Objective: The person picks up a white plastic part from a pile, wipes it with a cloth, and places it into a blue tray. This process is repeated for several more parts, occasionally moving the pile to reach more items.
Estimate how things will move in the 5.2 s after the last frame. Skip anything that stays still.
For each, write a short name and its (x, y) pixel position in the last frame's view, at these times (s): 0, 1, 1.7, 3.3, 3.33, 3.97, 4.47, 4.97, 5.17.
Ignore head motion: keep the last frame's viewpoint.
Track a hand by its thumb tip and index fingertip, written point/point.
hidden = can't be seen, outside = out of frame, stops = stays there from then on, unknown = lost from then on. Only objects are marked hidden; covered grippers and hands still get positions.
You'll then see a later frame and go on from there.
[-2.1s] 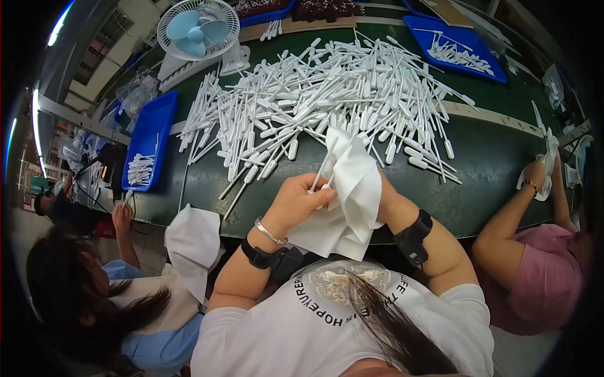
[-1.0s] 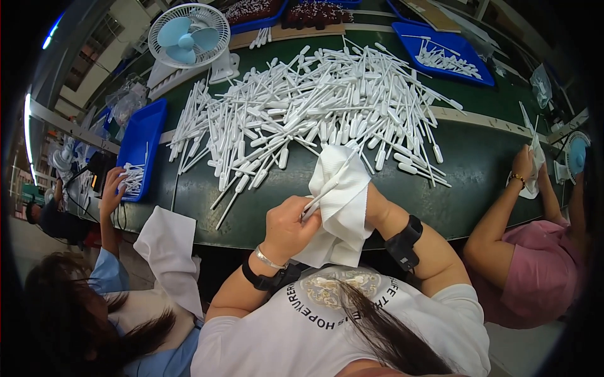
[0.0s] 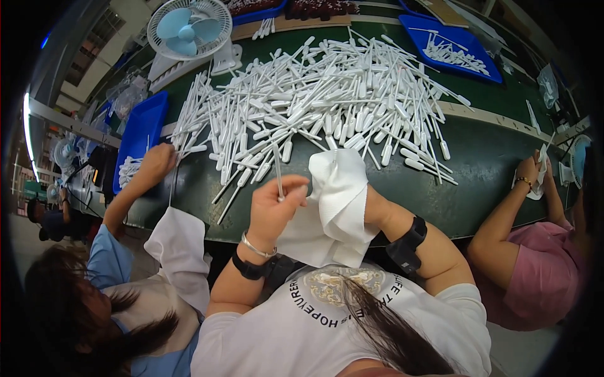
white wiping cloth: (335, 205) (338, 219) (345, 196) (342, 181) (342, 182) (340, 191) (338, 197) stops
white plastic stem part: (332, 146) (319, 180) (322, 186) (280, 37) stops
white plastic stem part: (278, 174) (295, 164) (310, 188) hidden hidden (278, 66) hidden hidden hidden
left hand: (302, 191)/(305, 180) (311, 181)/(318, 180) (318, 200)/(314, 191) (264, 46)/(260, 43) (263, 46)/(259, 43) (273, 78)/(275, 80) (254, 110)/(259, 101) (246, 112)/(251, 101) (248, 117)/(253, 107)
right hand: (327, 201)/(318, 187) (321, 211)/(316, 206) (345, 166)/(336, 156) (329, 196)/(320, 173) (329, 197)/(320, 173) (337, 169)/(327, 158) (336, 167)/(326, 158) unknown

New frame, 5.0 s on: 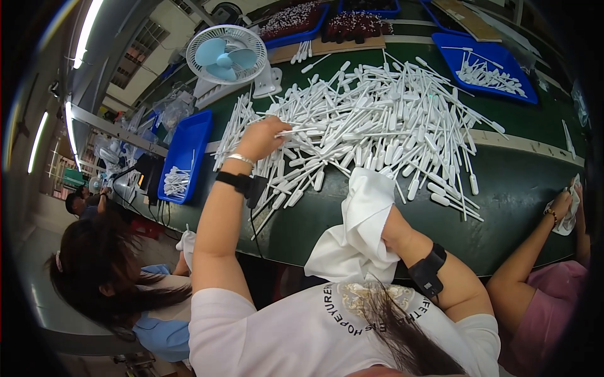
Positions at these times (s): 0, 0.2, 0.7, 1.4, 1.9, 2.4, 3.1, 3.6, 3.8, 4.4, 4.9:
white wiping cloth: (361, 227) (361, 227) (361, 226) (366, 210) (366, 204) (350, 211) (364, 216) (364, 223) (364, 228) (364, 227) (370, 222)
white plastic stem part: hidden hidden (220, 110) (287, 72) (312, 60) hidden hidden (310, 65) stops
white plastic stem part: (300, 131) (302, 132) (278, 132) hidden hidden (432, 48) hidden hidden hidden hidden hidden
white plastic stem part: hidden hidden hidden hidden hidden hidden hidden hidden hidden (307, 205) (331, 201)
left hand: (282, 140)/(287, 129) (285, 144)/(289, 135) (242, 130)/(248, 128) (307, 65)/(307, 69) (305, 63)/(303, 67) (425, 62)/(426, 59) (405, 80)/(406, 80) (283, 170)/(284, 165) (282, 176)/(283, 170) (302, 201)/(310, 196) (324, 220)/(331, 222)

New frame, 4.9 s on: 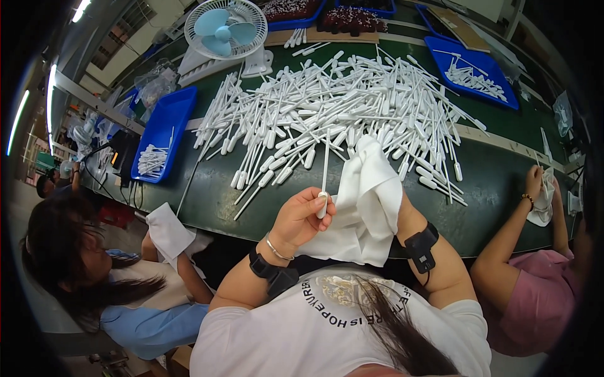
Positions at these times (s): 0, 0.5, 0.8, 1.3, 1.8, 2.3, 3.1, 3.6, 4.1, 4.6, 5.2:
white wiping cloth: (363, 201) (359, 192) (356, 206) (367, 198) (371, 193) (375, 191) (353, 211) stops
white plastic stem part: (326, 177) (315, 176) (340, 184) (352, 194) (339, 207) (343, 193) (336, 161) (312, 168) (330, 175) (321, 176) (302, 168)
left hand: (318, 197)/(325, 199) (315, 197)/(322, 196) (341, 195)/(340, 192) (345, 211)/(347, 210) (336, 215)/(342, 214) (321, 212)/(336, 217) (323, 180)/(328, 176) (306, 160)/(313, 165) (330, 175)/(333, 180) (309, 166)/(313, 169) (284, 153)/(291, 160)
right hand: (370, 156)/(356, 162) (374, 152)/(349, 158) (344, 188)/(339, 177) (368, 176)/(355, 168) (383, 166)/(370, 155) (377, 166)/(366, 155) (340, 205)/(337, 181) (339, 204)/(329, 192) (337, 210)/(330, 197) (341, 211)/(336, 187) (343, 209)/(336, 187)

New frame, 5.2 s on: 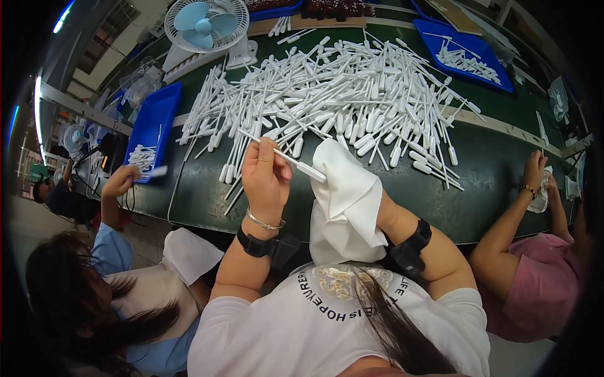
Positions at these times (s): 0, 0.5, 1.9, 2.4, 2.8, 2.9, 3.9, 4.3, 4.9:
white wiping cloth: (346, 200) (344, 200) (356, 197) (341, 195) (349, 209) (348, 199) (348, 185) (334, 191) (336, 203)
white plastic stem part: (286, 157) (304, 160) (359, 179) (448, 48) (441, 31) (443, 34) stops
left hand: (268, 143)/(277, 150) (304, 152)/(305, 160) (346, 173)/(346, 164) (430, 65)/(429, 65) (427, 42)/(426, 44) (427, 42)/(427, 44) (400, 76)/(399, 75) (401, 77)/(397, 71) (404, 82)/(400, 76)
right hand: (334, 198)/(325, 175) (329, 193)/(322, 176) (346, 172)/(340, 155) (324, 176)/(314, 170) (327, 179)/(319, 162) (331, 176)/(323, 164) (339, 182)/(331, 182) (326, 191)/(315, 188) (323, 181)/(314, 173)

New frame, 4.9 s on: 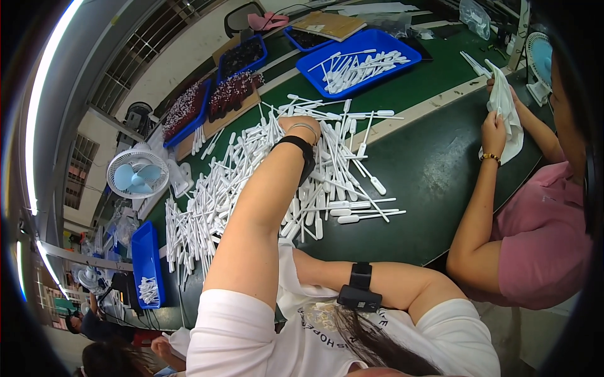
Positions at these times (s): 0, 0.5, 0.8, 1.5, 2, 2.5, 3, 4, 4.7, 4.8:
white wiping cloth: (291, 283) (286, 280) (295, 281) (290, 291) (290, 276) (287, 271) (280, 275) (286, 279) (290, 283) (291, 282)
white plastic stem part: hidden (283, 107) (222, 131) (268, 243) (278, 256) (249, 270) (254, 275) (273, 288) hidden hidden
left hand: (310, 137)/(305, 131) (287, 109)/(282, 112) (220, 136)/(224, 138) (271, 249)/(269, 249) (273, 279)/(270, 271) (251, 288)/(247, 288) (255, 289)/(262, 290) (262, 278)/(270, 274) (284, 283)/(290, 282) (283, 283)/(290, 282)
right hand: (271, 271)/(262, 267) (266, 266)/(256, 264) (266, 257)/(258, 257) (267, 268)/(261, 261) (276, 264)/(270, 251) (277, 253)/(270, 235) (272, 259)/(262, 247) (278, 275)/(266, 275) (279, 264)/(270, 250) (278, 269)/(270, 255)

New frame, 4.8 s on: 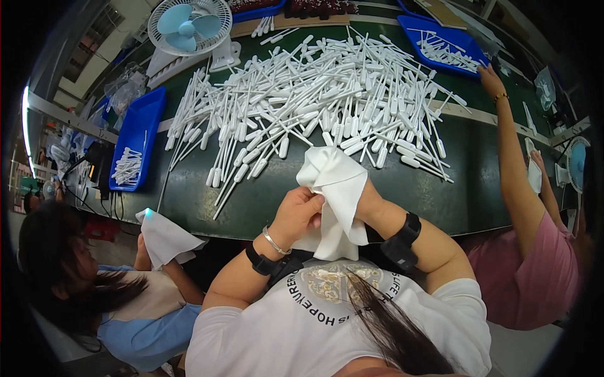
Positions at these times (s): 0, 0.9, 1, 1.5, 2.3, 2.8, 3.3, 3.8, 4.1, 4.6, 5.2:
white wiping cloth: (337, 198) (333, 199) (335, 198) (352, 189) (332, 195) (335, 206) (343, 203) (354, 209) (341, 202) (363, 176) (347, 191)
white plastic stem part: hidden hidden hidden hidden (319, 137) (293, 160) (304, 173) (318, 196) (289, 189) (292, 179) (294, 169)
left hand: (324, 197)/(328, 200) (312, 200)/(326, 206) (313, 199)/(327, 206) (316, 210)/(330, 221) (321, 193)/(325, 188) (300, 162)/(308, 163) (315, 180)/(323, 182) (323, 198)/(327, 192) (301, 198)/(302, 192) (356, 222)/(356, 217) (278, 169)/(288, 164)
right hand: (332, 178)/(324, 160) (320, 200)/(314, 174) (321, 199)/(315, 173) (351, 164)/(348, 142) (324, 191)/(317, 173) (325, 193)/(317, 175) (328, 193)/(318, 178) (331, 197)/(324, 175) (329, 185)/(322, 165) (351, 168)/(339, 158) (342, 160)/(329, 155)

